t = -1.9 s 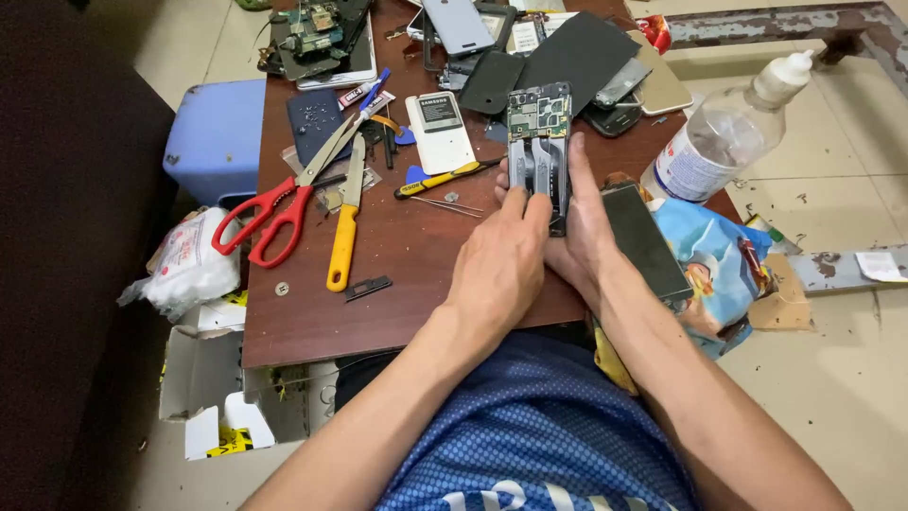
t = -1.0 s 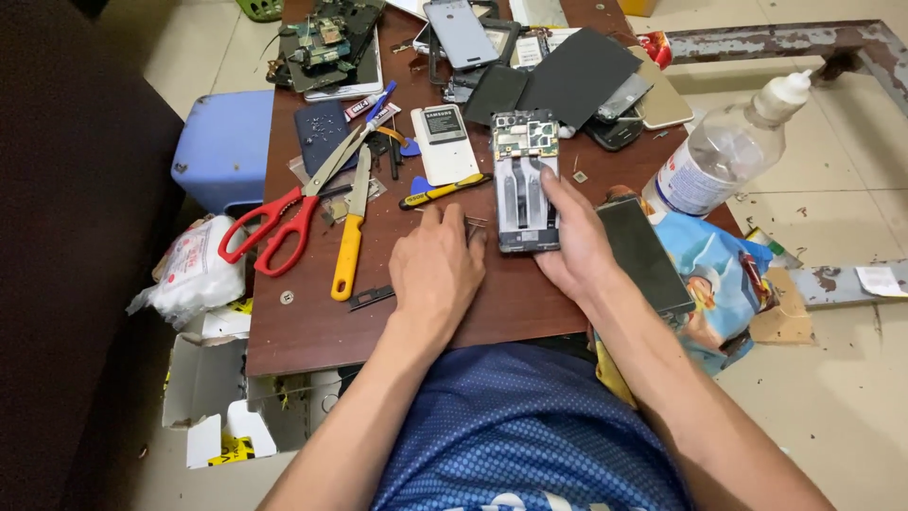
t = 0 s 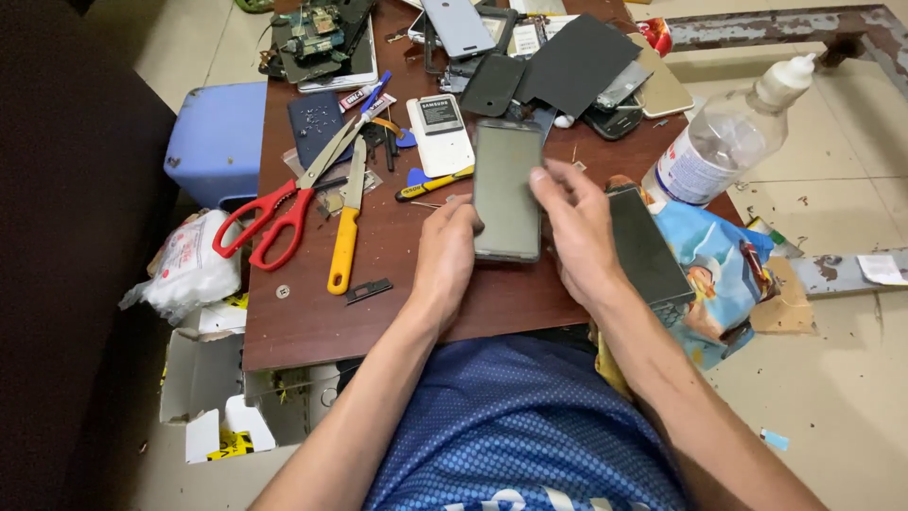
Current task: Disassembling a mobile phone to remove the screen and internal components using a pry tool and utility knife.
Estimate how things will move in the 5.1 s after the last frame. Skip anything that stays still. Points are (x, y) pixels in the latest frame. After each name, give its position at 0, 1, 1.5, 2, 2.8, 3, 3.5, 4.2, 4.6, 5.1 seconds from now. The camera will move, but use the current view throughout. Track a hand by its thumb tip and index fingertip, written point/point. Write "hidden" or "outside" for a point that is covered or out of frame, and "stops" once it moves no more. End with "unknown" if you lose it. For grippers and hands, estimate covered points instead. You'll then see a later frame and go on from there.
black phone screen panel: (645, 248) (593, 219) (617, 259) (575, 210) (536, 218) (539, 217) (550, 228) (566, 200) stops
left hand: (478, 223)/(494, 195) (481, 201)/(496, 200) (485, 201)/(499, 204) (494, 199)/(508, 206) (505, 205)/(527, 222) (514, 208)/(528, 218) (533, 231)/(532, 229) (545, 248)/(533, 242) (533, 236)/(525, 233) (514, 215)/(526, 232)
right hand: (531, 171)/(531, 158) (586, 241)/(614, 184) (605, 213)/(615, 181) (620, 155)/(615, 148) (568, 173)/(585, 170) (568, 169)/(585, 164) (597, 168)/(582, 182) (647, 168)/(629, 176) (646, 159)/(620, 167) (611, 166)/(598, 175)

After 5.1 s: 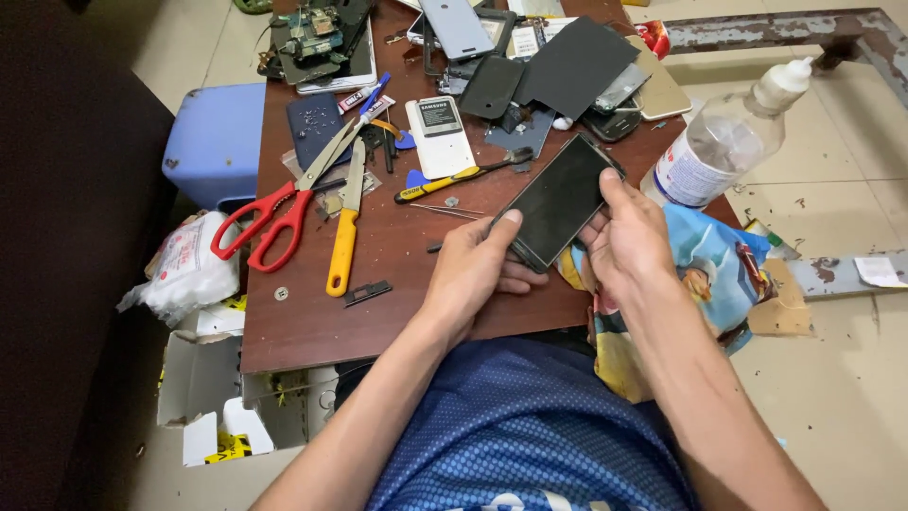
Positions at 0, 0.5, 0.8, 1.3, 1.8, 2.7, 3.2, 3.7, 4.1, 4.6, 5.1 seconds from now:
opened phone body with exposed circuit board: hidden (546, 170) (568, 171) (578, 189) (580, 204) (552, 226) (552, 222) (540, 147) (533, 129) (531, 127) (531, 179)
black phone screen panel: (560, 202) (556, 164) hidden hidden hidden hidden hidden hidden hidden hidden hidden
silver-blue phone back cover: (457, 24) (457, 24) (457, 24) (457, 24) (457, 24) (457, 24) (457, 24) (457, 24) (453, 3) (459, 12) (493, 95)
left hand: (514, 218)/(526, 234) (527, 218)/(525, 219) (535, 227)/(540, 194) (531, 217)/(523, 217) (540, 241)/(539, 244) (527, 232)/(538, 245) (529, 223)/(542, 233) (503, 127)/(519, 156) (463, 34)/(460, 31) (455, 13)/(452, 27) (471, 151)/(467, 103)
right hand: (611, 168)/(598, 177) (615, 148)/(570, 170) (611, 146)/(573, 162) (593, 175)/(587, 173) (626, 148)/(599, 167) (566, 144)/(558, 163) (564, 140)/(560, 164) (559, 117)/(551, 132) (557, 100)/(546, 113) (551, 96)/(542, 111) (555, 151)/(545, 161)

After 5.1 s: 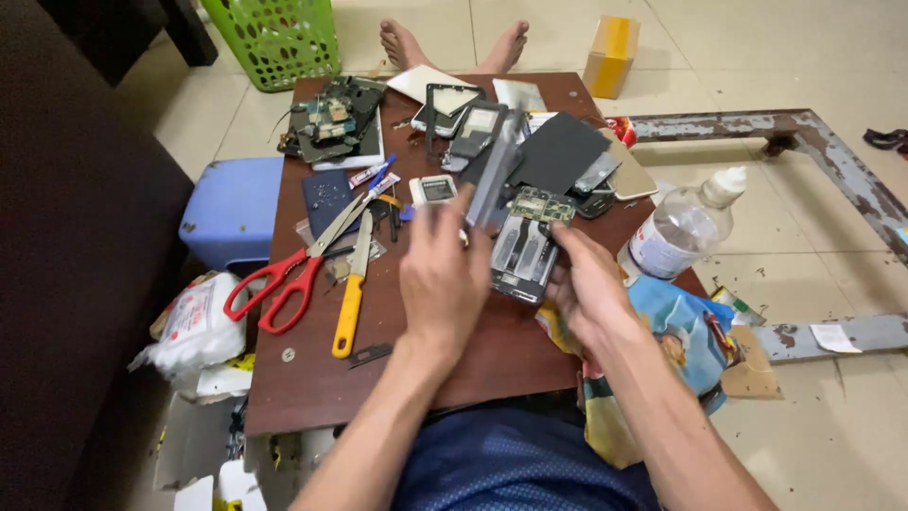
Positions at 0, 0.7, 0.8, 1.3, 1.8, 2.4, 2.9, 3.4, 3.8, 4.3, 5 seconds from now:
opened phone body with exposed circuit board: (529, 244) (560, 307) (554, 309) (549, 278) (534, 279) hidden hidden hidden hidden hidden hidden
black phone screen panel: hidden hidden hidden hidden hidden (535, 295) (540, 299) (538, 308) (545, 324) (553, 333) (548, 326)
silver-blue phone back cover: (492, 170) (533, 268) (532, 268) (510, 265) (519, 265) (509, 270) (512, 271) (513, 280) (523, 292) (533, 301) (536, 301)
left hand: (474, 228)/(470, 187) (553, 352)/(541, 322) (561, 354)/(531, 321) (528, 322)/(490, 304) (531, 332)/(507, 275) (519, 342)/(523, 301) (529, 330)/(523, 308) (535, 336)/(528, 319) (541, 352)/(533, 335) (539, 358)/(535, 343) (529, 357)/(514, 330)
right hand: (552, 220)/(542, 226) (575, 264)/(566, 274) (571, 265)/(563, 273) (560, 263)/(544, 271) (558, 271)/(539, 269) (592, 242)/(579, 250) (608, 236)/(585, 246) (598, 249)/(586, 257) (606, 247)/(579, 250) (591, 257)/(578, 263) (601, 282)/(577, 273)

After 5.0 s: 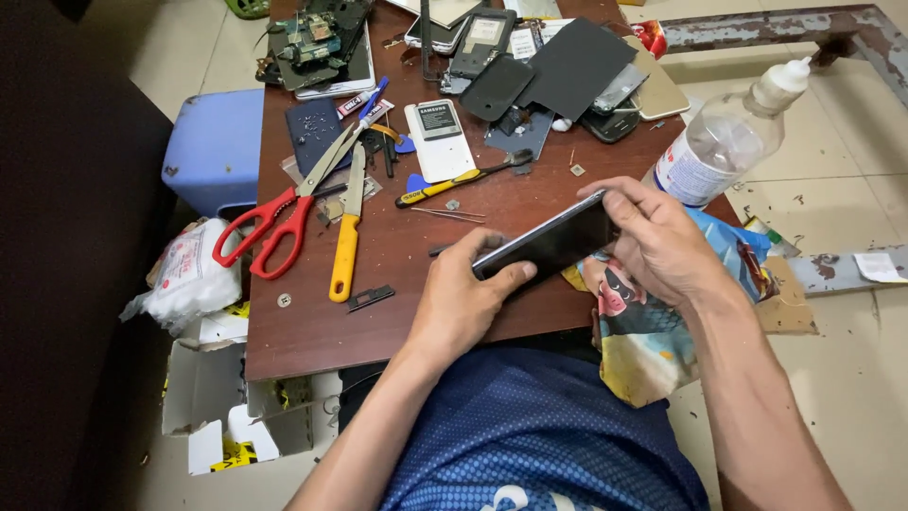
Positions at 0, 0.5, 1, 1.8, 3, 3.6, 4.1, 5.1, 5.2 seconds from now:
black phone screen panel: (550, 244) (552, 241) (536, 254) (517, 225) (541, 247) (551, 251) (556, 257) (557, 268) (557, 267)
left hand: (531, 272)/(516, 249) (511, 255)/(514, 243) (497, 264)/(501, 259) (473, 237)/(482, 234) (516, 257)/(534, 266) (517, 267)/(532, 268) (522, 273)/(531, 278) (529, 227)/(529, 221) (529, 225)/(527, 223)
right hand: (607, 196)/(582, 191) (612, 188)/(587, 182) (600, 215)/(584, 209) (597, 213)/(573, 207) (586, 179)/(580, 189) (565, 178)/(564, 181) (564, 190)/(558, 182) (603, 160)/(559, 178) (610, 162)/(567, 176)

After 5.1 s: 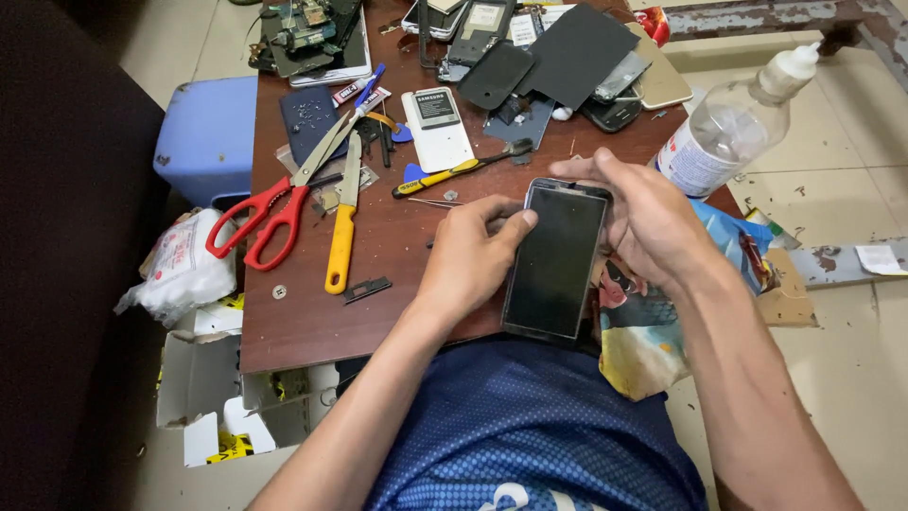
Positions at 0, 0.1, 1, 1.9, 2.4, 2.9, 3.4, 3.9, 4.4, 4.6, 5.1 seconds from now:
black phone screen panel: (556, 261) (557, 261) (534, 279) (530, 289) stops
left hand: (529, 219)/(528, 214) (528, 217)/(526, 215) (506, 208)/(507, 219) (507, 217)/(504, 226) (509, 211)/(509, 242) (509, 209)/(510, 233) (499, 201)/(513, 227) (503, 203)/(514, 230) (503, 204)/(514, 232) (509, 216)/(514, 230) (519, 212)/(522, 234)
right hand: (605, 151)/(559, 169) (611, 153)/(567, 168) (552, 204)/(531, 210) (542, 219)/(533, 228) (542, 203)/(524, 205) (563, 198)/(538, 209) (563, 216)/(533, 212) (577, 221)/(546, 197) (577, 223)/(554, 206) (574, 221)/(555, 212) (550, 215)/(534, 223)

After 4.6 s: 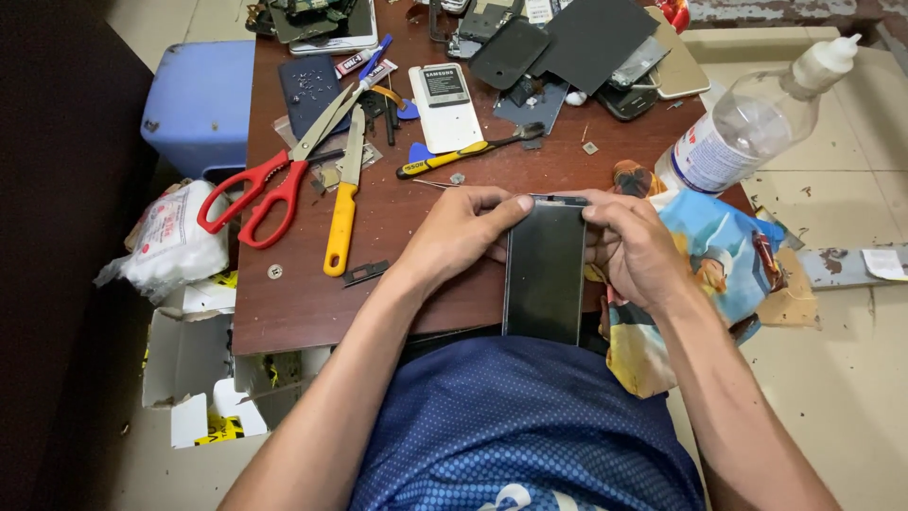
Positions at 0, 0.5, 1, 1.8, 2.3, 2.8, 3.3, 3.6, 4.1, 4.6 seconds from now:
black phone screen panel: (545, 271) (542, 276) (543, 278) (564, 195) (560, 217) (554, 210) (541, 235) stops
left hand: (525, 202)/(527, 217) (534, 198)/(533, 221) (531, 202)/(528, 220) (527, 225)/(532, 204) (512, 234)/(518, 222) (489, 202)/(497, 186) (495, 209)/(502, 191) (498, 209)/(505, 195) (480, 195)/(493, 182) (476, 193)/(483, 183)
right hand: (589, 210)/(568, 200) (564, 202)/(547, 210) (563, 207)/(549, 212) (638, 141)/(617, 119) (610, 186)/(605, 174) (620, 176)/(609, 168) (559, 200)/(539, 200) (547, 205)/(538, 211) (545, 198)/(538, 213) (553, 195)/(534, 204)

